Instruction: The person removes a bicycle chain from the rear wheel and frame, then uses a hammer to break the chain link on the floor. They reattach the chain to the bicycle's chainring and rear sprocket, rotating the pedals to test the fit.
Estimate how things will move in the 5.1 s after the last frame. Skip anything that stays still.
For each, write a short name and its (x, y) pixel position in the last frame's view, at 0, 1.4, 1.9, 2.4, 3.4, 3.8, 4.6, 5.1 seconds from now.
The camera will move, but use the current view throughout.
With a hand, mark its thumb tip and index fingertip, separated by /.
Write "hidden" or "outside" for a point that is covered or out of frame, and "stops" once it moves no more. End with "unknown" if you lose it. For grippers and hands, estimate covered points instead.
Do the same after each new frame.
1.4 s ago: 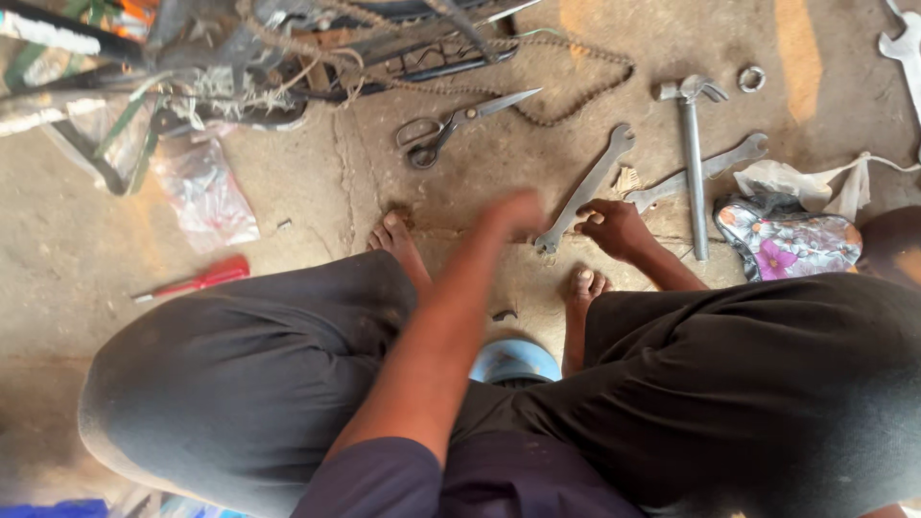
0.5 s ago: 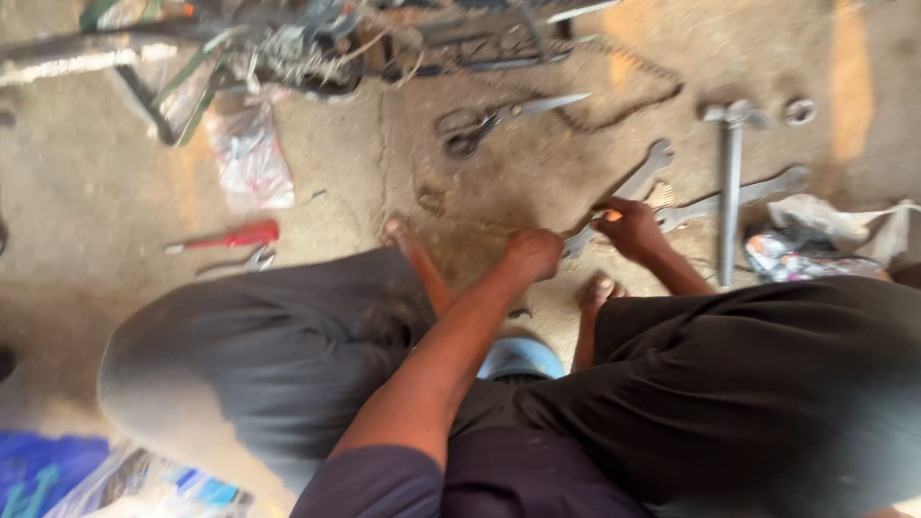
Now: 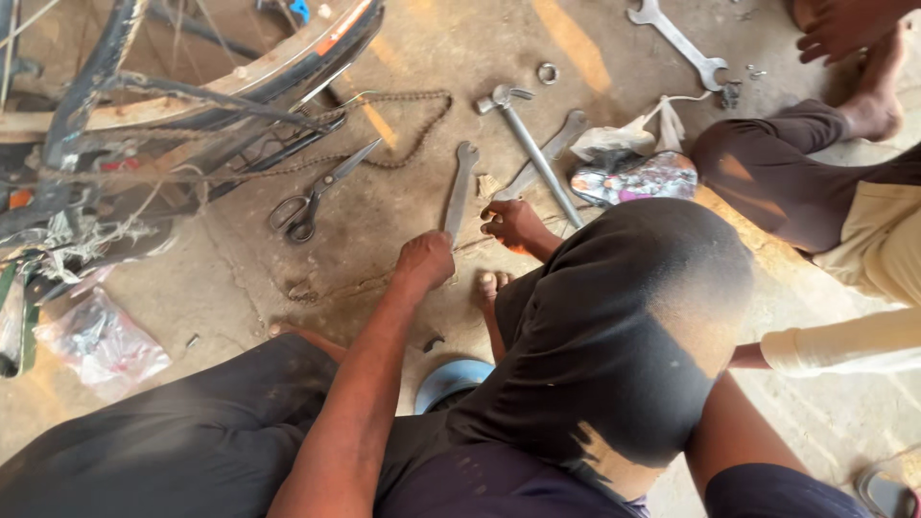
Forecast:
dark flat wrench: (459, 194) (445, 244) (441, 256) (445, 241) (450, 209) stops
small silver wrench: hidden outside outside (595, 14) (397, 107) (410, 110) (409, 111) (395, 108)
steel claw hammer: (530, 147) (530, 147) (530, 147) (530, 147) (521, 141) (525, 148) (487, 150) (524, 167)
left hand: (447, 246)/(449, 245) (466, 208)/(459, 194) (465, 211)/(457, 198) (468, 163)/(468, 173) (411, 143)/(414, 139) (419, 149)/(423, 138) (416, 147)/(418, 144) (410, 149)/(406, 142)
right hand: (469, 225)/(471, 215) (661, 30)/outside (655, 46)/(666, 35) (527, 117)/(524, 114) (508, 151)/(518, 131) (502, 160)/(502, 150) (492, 174)/(490, 142) (515, 162)/(518, 148)

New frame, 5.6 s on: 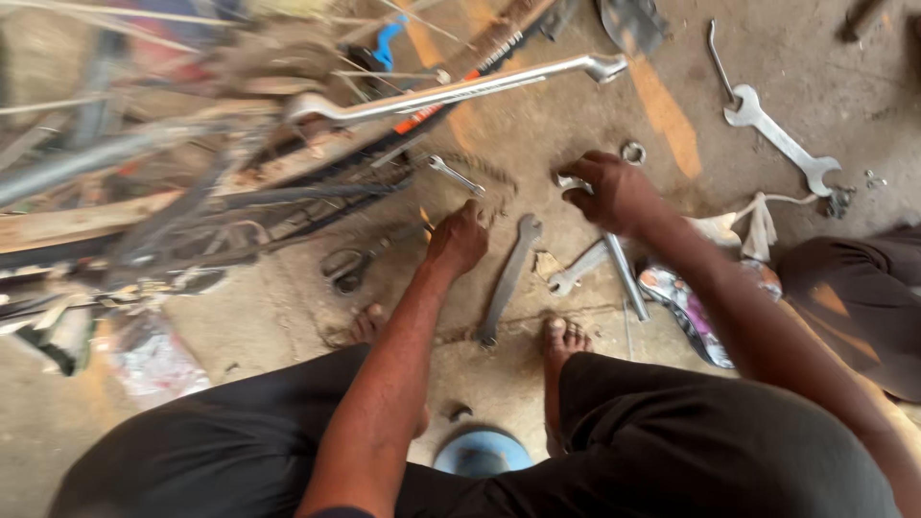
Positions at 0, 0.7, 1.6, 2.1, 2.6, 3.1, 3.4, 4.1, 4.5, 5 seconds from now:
rusty bicycle chain: (482, 209) (405, 331) (407, 210) (416, 214) (429, 219) (436, 214) (430, 211) (429, 210) (429, 206) (405, 192)
left hand: (482, 225)/(477, 211) (404, 304)/(427, 289) (437, 217)/(433, 209) (436, 213)/(435, 200) (441, 207)/(445, 203) (436, 210)/(441, 197) (424, 211)/(438, 199) (433, 204)/(435, 192) (426, 197)/(431, 186) (406, 185)/(421, 188)
right hand: (562, 195)/(555, 177) (450, 295)/(429, 282) (453, 213)/(452, 207) (454, 206)/(451, 206) (464, 204)/(454, 204) (464, 208)/(456, 204) (459, 217)/(461, 214) (450, 206)/(453, 204) (446, 202)/(442, 210) (489, 233)/(470, 227)

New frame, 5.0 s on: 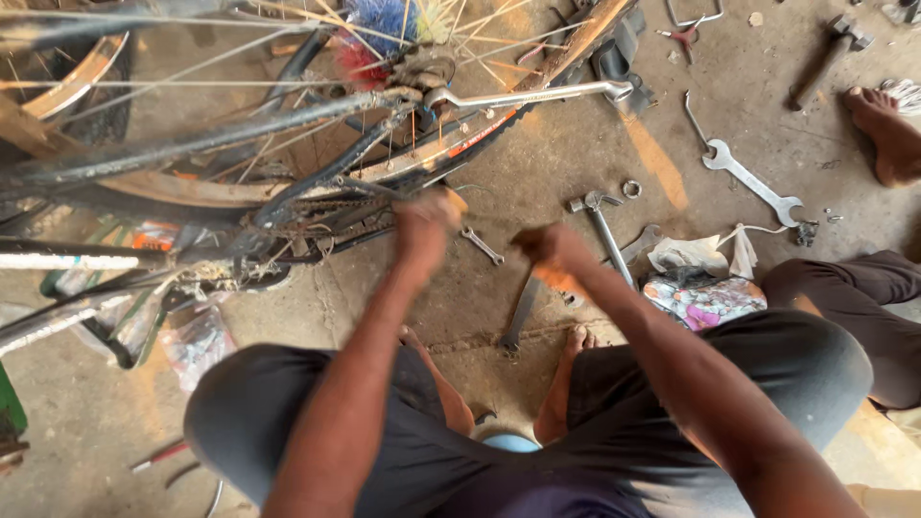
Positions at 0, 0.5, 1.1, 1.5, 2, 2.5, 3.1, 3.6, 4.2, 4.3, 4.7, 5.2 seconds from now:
small silver wrench: (482, 246) (482, 246) (482, 246) (482, 246) (482, 246) (482, 246) (482, 246) (480, 247) (470, 270) (470, 277) (504, 279) (508, 246)
steel claw hammer: (612, 246) (612, 246) (612, 246) (612, 246) (613, 243) (596, 269) (580, 265) (575, 270) (565, 269) (568, 267) (594, 273) (594, 271)
rusty bicycle chain: (453, 204) (472, 199) (466, 231) stops
left hand: (450, 203)/(462, 206) (528, 234)/(532, 219) (500, 250)/(500, 246) (502, 257)/(503, 253) (496, 259)/(503, 255) (496, 257)/(501, 258) (501, 254)/(503, 251) (496, 287)/(492, 275) (464, 300)/(451, 281) (466, 308)/(454, 291) (495, 290)/(490, 288) (510, 251)/(514, 257)
right hand: (515, 246)/(499, 241) (584, 186)/(570, 162) (579, 247)/(585, 231) (527, 265)/(519, 252) (594, 237)/(602, 222) (575, 269)/(582, 263) (561, 252)/(566, 233) (559, 268)/(563, 243) (543, 263)/(545, 236) (548, 260)/(551, 234) (572, 255)/(579, 237) (575, 258)/(583, 242)

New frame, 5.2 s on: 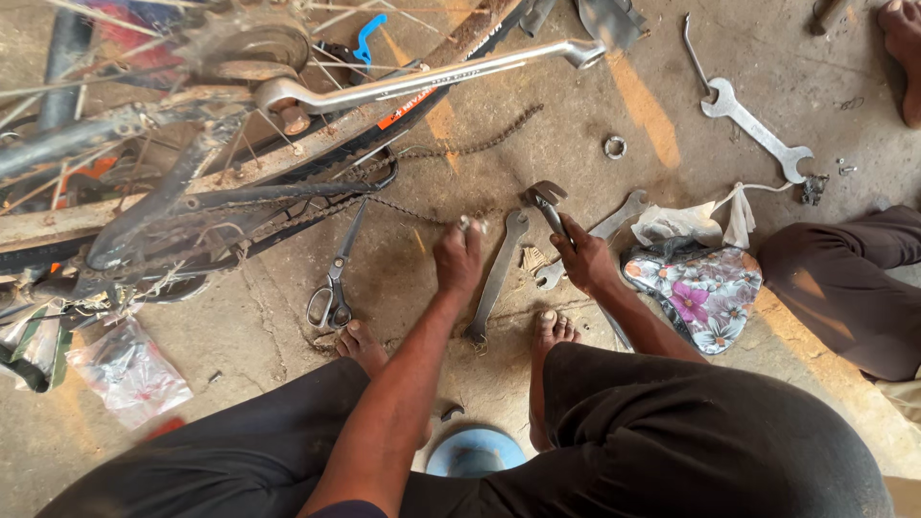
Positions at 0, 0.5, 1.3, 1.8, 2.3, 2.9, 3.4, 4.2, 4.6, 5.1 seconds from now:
small silver wrench: (465, 226) (469, 216) (487, 210) (457, 199) (477, 176) (477, 176) (477, 176) (470, 168) (492, 209) (469, 209)
steel claw hammer: (568, 246) (567, 245) (565, 232) (589, 236) (602, 246) (593, 250) stops
rusty bicycle chain: (422, 217) (422, 217) (422, 217) (422, 217) (427, 217) (401, 239) (385, 233) (392, 193) (382, 210) (385, 215)
left hand: (473, 222)/(479, 228) (476, 213)/(476, 209) (492, 216)/(488, 205) (460, 194)/(462, 201) (475, 222)/(474, 211) (506, 226)/(497, 223) (475, 227)/(462, 232) (447, 203)/(442, 206) (461, 207)/(451, 208) (467, 216)/(455, 214)
right hand: (547, 231)/(556, 208) (545, 231)/(554, 209) (551, 237)/(554, 205) (572, 217)/(571, 201) (570, 222)/(571, 209) (478, 198)/(491, 195) (499, 184)/(512, 175) (462, 163)/(462, 160) (500, 214)/(491, 197) (482, 207)/(486, 212)

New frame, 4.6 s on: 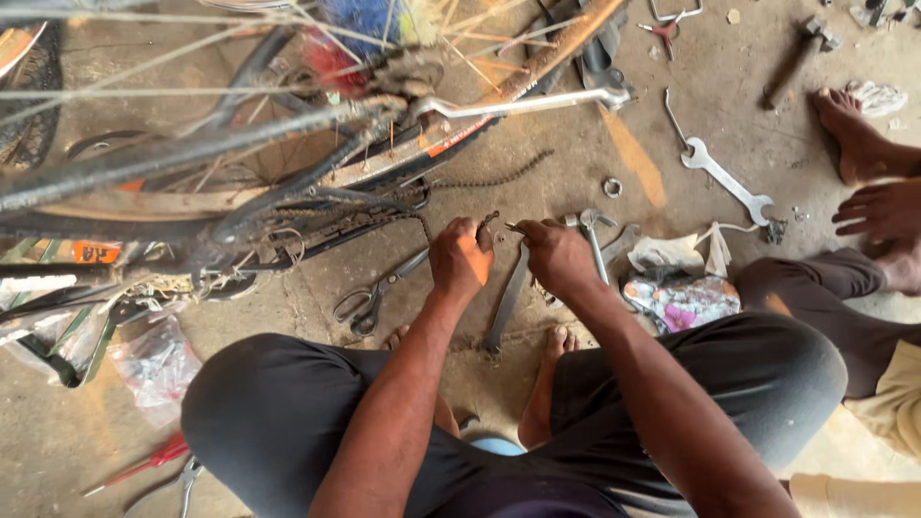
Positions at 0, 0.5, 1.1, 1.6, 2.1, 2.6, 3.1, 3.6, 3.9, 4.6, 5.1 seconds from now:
small silver wrench: (518, 229) (496, 229) (495, 238) (497, 239) (492, 241) (502, 247) (508, 258) stops
rusty bicycle chain: (426, 226) (426, 230) (422, 237) (419, 235) (419, 235) (428, 229) (433, 246) (424, 257) (404, 235) (425, 275) (433, 263)
left hand: (486, 230)/(477, 232) (490, 239)/(480, 237) (485, 256)/(483, 245) (481, 257)/(477, 240) (483, 258)/(475, 247) (482, 233)/(479, 221) (496, 234)/(498, 231) (489, 226)/(494, 221) (455, 204)/(462, 201) (501, 300)/(504, 298) (506, 259)/(510, 252)
right hand: (523, 236)/(514, 222) (504, 231)/(506, 237) (502, 240)/(499, 239) (495, 234)/(500, 248) (489, 231)/(492, 250) (496, 222)/(489, 239) (501, 231)/(492, 217) (486, 227)/(495, 231) (537, 240)/(540, 235) (510, 190)/(497, 168) (546, 185)/(547, 177)

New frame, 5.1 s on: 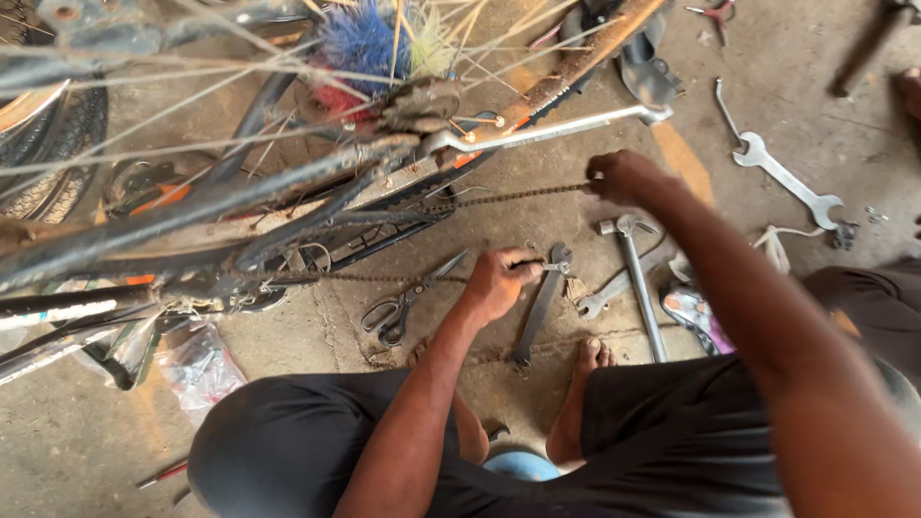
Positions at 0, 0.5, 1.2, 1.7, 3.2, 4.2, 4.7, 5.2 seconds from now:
rusty bicycle chain: (460, 273) (463, 264) (483, 252) (489, 241) (502, 248) (515, 248) (509, 249) (512, 265)
left hand: (537, 269)/(542, 260) (534, 286)/(530, 280) (512, 253)/(518, 242) (509, 246)/(507, 239) (512, 273)/(513, 261) (525, 270)/(530, 262) (522, 264)/(521, 255) (516, 284)/(508, 273)
right hand: (580, 188)/(582, 179) (603, 295)/(559, 280) (565, 278)/(530, 256) (549, 235)/(533, 222) (547, 274)/(529, 255) (561, 280)/(543, 254) (555, 267)/(541, 246) (546, 292)/(537, 301)

